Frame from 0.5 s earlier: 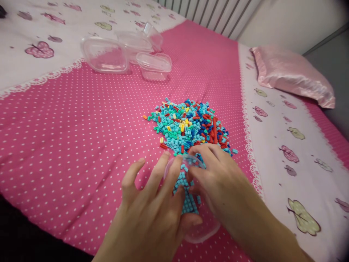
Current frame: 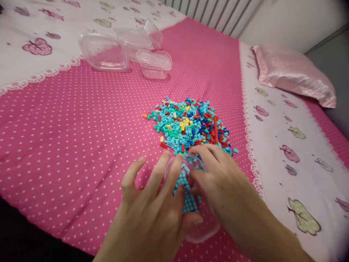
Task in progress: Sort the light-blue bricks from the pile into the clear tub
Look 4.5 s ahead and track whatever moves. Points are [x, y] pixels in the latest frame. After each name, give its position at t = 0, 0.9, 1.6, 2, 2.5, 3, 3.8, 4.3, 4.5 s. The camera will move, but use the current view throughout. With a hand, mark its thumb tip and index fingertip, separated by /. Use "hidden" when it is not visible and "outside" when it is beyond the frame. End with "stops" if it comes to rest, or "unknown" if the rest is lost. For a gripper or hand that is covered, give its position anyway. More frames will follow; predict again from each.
left hand: [203, 211]/[188, 182] [191, 227]/[186, 185] [188, 208]/[188, 187] [186, 208]/[188, 190] [184, 209]/[184, 188] [184, 205]/[189, 195] [183, 200]/[183, 207] [172, 199]/[179, 187] [174, 203]/[175, 181]
right hand: [190, 178]/[189, 174] [192, 170]/[188, 169] [186, 172]/[186, 175] [186, 172]/[186, 175] [189, 168]/[188, 169] [192, 169]/[190, 169] [189, 175]/[183, 173] [181, 173]/[178, 168] [179, 175]/[175, 169]

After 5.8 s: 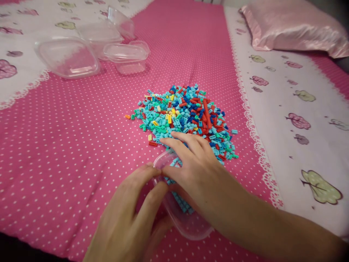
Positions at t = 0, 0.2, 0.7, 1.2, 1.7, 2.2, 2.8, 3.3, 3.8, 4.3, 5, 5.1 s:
bunch of light-blue bricks: [179, 197] [179, 198] [179, 196] [182, 188] [185, 190] stops
left hand: [166, 204]/[166, 184] [165, 202]/[166, 183] [164, 198]/[167, 181] [166, 202]/[170, 183] [169, 195]/[173, 184] [178, 196]/[173, 185] [179, 193]/[173, 189] [168, 187]/[176, 183] [170, 186]/[174, 191] [166, 184]/[174, 192] [162, 186]/[181, 186] [163, 186]/[181, 186]
right hand: [166, 177]/[164, 172] [165, 175]/[163, 171] [167, 174]/[165, 170] [180, 166]/[180, 166] [175, 168]/[177, 168] [172, 172]/[176, 172] [173, 172]/[175, 173] [178, 171]/[178, 173] [183, 162]/[182, 168] [183, 164]/[188, 172] [186, 170]/[176, 165] [188, 170]/[177, 166]

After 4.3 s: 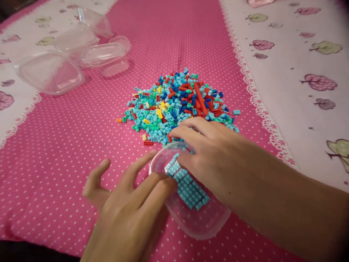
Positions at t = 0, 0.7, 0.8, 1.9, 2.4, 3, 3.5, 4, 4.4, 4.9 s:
left hand: [162, 185]/[173, 191] [159, 187]/[180, 183] [160, 187]/[180, 184] [180, 232]/[188, 222] [195, 224]/[195, 224] [187, 215]/[191, 223] [180, 216]/[191, 220] [181, 215]/[193, 218] [184, 213]/[192, 214] [182, 216]/[191, 217]
right hand: [180, 159]/[187, 167] [185, 165]/[174, 161] [187, 165]/[176, 162] [191, 167]/[166, 148] [192, 174]/[167, 159] [194, 176]/[164, 155] [195, 178]/[167, 161] [196, 178]/[165, 157] [197, 174]/[165, 153] [195, 173]/[167, 157]

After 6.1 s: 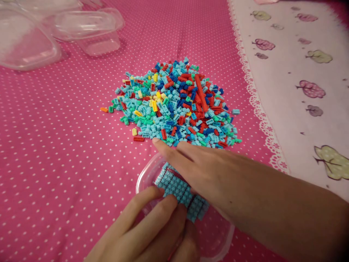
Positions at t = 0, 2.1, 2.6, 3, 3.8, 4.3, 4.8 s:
left hand: [178, 226]/[188, 226] [192, 238]/[193, 235] [184, 236]/[190, 236] unknown
right hand: [188, 186]/[160, 164] [196, 199]/[164, 158] [193, 201]/[162, 160] [195, 193]/[162, 157] [194, 184]/[159, 162] unknown

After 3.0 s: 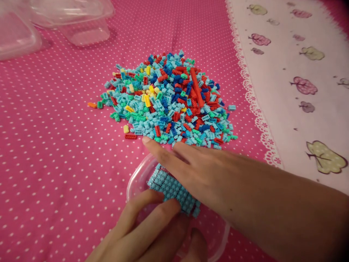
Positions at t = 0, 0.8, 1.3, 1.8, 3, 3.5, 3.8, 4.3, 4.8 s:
right hand: [190, 192]/[155, 156] [189, 183]/[152, 161] unknown

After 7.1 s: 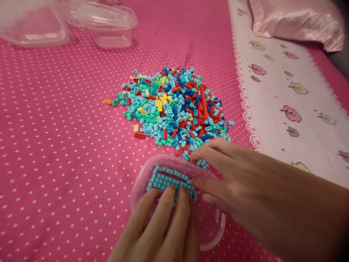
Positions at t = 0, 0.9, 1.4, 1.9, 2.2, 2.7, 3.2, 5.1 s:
left hand: [187, 231]/[193, 208] [183, 226]/[188, 204] [183, 227]/[187, 206] [182, 228]/[187, 206] [184, 227]/[188, 206] [176, 230]/[184, 210] [175, 228]/[184, 206] [161, 227]/[170, 194]

